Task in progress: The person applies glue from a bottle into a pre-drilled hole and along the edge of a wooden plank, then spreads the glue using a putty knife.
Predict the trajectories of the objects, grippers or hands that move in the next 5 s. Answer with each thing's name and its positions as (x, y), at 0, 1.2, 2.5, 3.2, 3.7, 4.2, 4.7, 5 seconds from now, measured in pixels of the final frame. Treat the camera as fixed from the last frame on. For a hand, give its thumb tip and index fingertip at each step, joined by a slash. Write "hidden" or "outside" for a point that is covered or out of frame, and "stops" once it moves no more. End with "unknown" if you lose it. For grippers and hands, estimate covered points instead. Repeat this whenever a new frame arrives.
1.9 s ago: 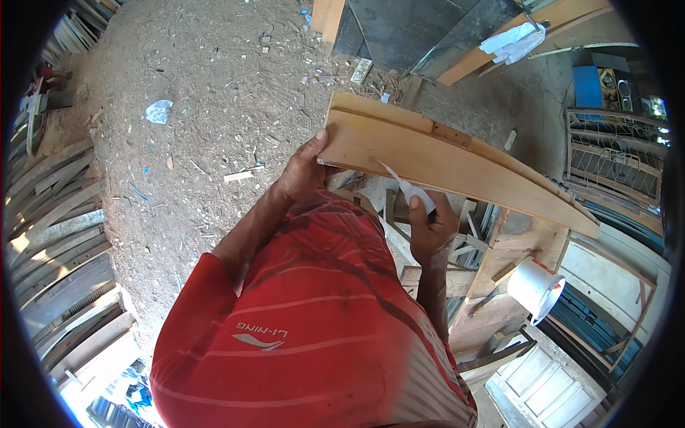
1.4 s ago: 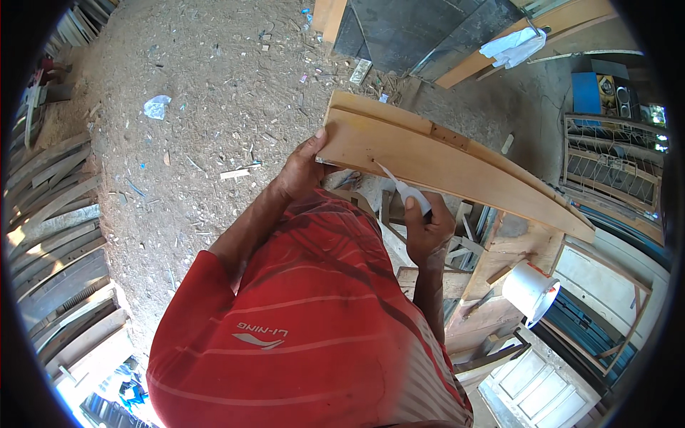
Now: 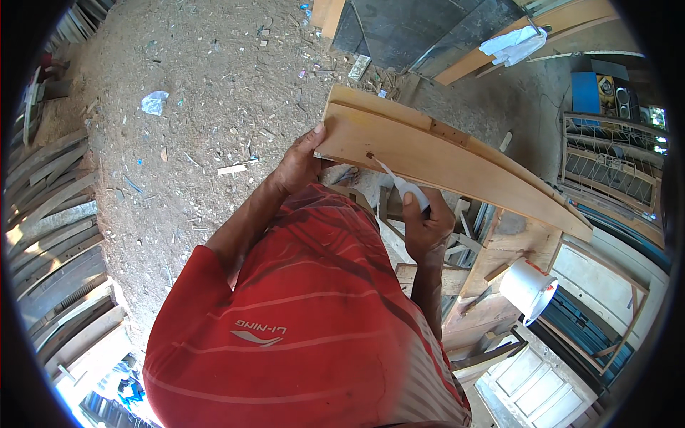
small white glue bottle: (411, 193) (410, 188) (407, 192) (407, 188) (429, 168) (402, 144) (309, 86) (262, 75)
stack of long wooden planks: (462, 164) (462, 163) (462, 163) (461, 162) (468, 181) stops
left hand: (318, 123)/(343, 122) (320, 123)/(343, 122) (319, 123)/(343, 123) (318, 124)/(341, 123) (308, 149)/(313, 141) (253, 142)/(254, 150) (216, 114)/(216, 125) (226, 81)/(224, 88)
right hand: (409, 195)/(412, 192) (408, 190)/(413, 179) (407, 193)/(410, 190) (406, 191)/(410, 180) (431, 179)/(420, 165) (402, 154)/(397, 143) (296, 94)/(306, 87) (252, 84)/(269, 78)

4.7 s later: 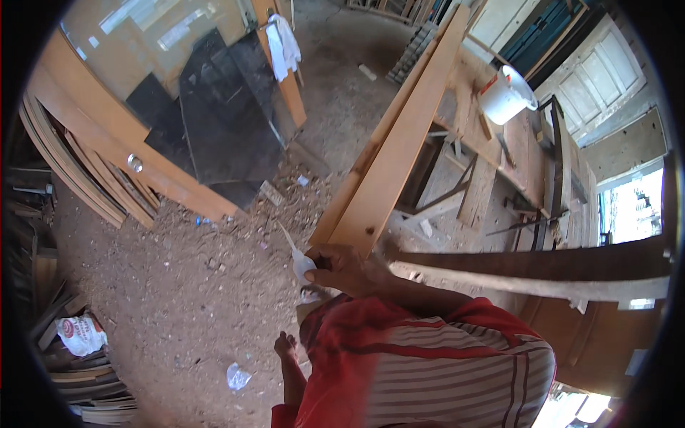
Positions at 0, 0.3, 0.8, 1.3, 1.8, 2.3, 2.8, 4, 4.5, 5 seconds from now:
small white glue bottle: (303, 266) (282, 297) (233, 250) (250, 200) (266, 168) (379, 125) (416, 115) (479, 93) (473, 80) (460, 68)
left hand: (279, 331)/(288, 334) (252, 314)/(258, 318) (234, 295)/(237, 303) (220, 274)/(220, 278) (208, 212)/(210, 220) (247, 170)/(247, 168) (288, 130)/(286, 132) (361, 53)/(358, 61) (390, 37)/(387, 44) (401, 31)/(398, 39)
right hand: (307, 279)/(302, 269) (288, 306)/(286, 293) (238, 261)/(237, 249) (252, 208)/(256, 201) (263, 176)/(269, 170) (373, 131)/(380, 126) (409, 119)/(417, 115) (475, 91)/(479, 96) (470, 75)/(471, 82) (458, 65)/(461, 70)

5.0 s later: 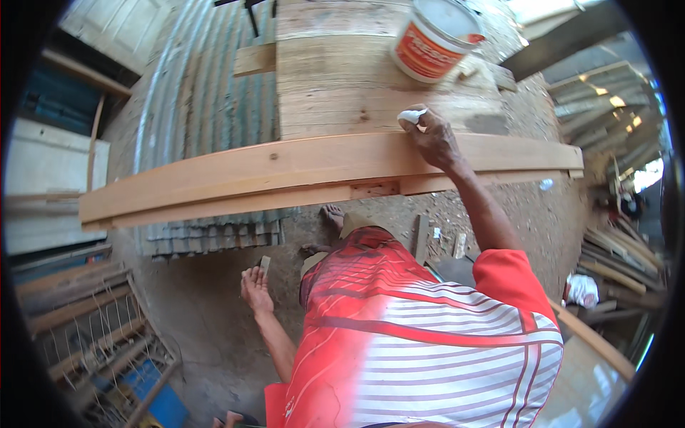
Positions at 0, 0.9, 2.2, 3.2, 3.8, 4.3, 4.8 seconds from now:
small white glue bottle: (410, 118) (532, 185) (553, 161) (393, 83) (348, 72) stops
stack of long wooden planks: (348, 166) (433, 150) (419, 114) (340, 113) (303, 127) (324, 126) (334, 123)
left hand: (242, 273)/(248, 267) (126, 223)/(137, 210) (153, 192)/(167, 179) (191, 163)/(198, 155) (193, 175)/(203, 166) (191, 183)/(202, 171) (196, 181)/(202, 170)
right hand: (403, 123)/(408, 116) (527, 181)/(527, 185) (551, 156)/(548, 159) (394, 92)/(392, 83) (349, 78)/(354, 75) (350, 87)/(361, 73) (430, 22)/(435, 24)

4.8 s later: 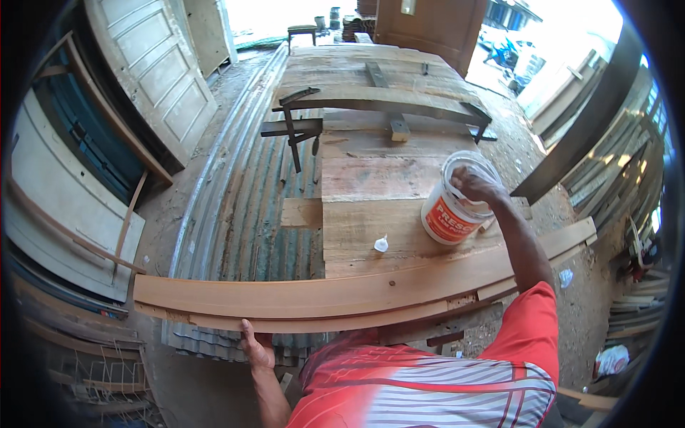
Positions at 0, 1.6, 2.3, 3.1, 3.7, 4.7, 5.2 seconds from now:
stack of long wooden planks: (369, 296) (344, 292) (385, 304) stops
paintbrush with red-tipped handle: hidden hidden (498, 203) (455, 198) stops
left hand: (242, 322)/(246, 311) (255, 332)/(263, 320) (303, 396)/(311, 400) (290, 381)/(293, 386) (289, 378)/(290, 382) (291, 376)/(293, 379) (287, 372)/(292, 376)
right hand: (452, 183)/(456, 182) (463, 191)/(460, 181) (470, 202)/(466, 184) (463, 194)/(465, 195) (452, 203)/(464, 210) (475, 205)/(478, 208) (452, 208)/(455, 209)

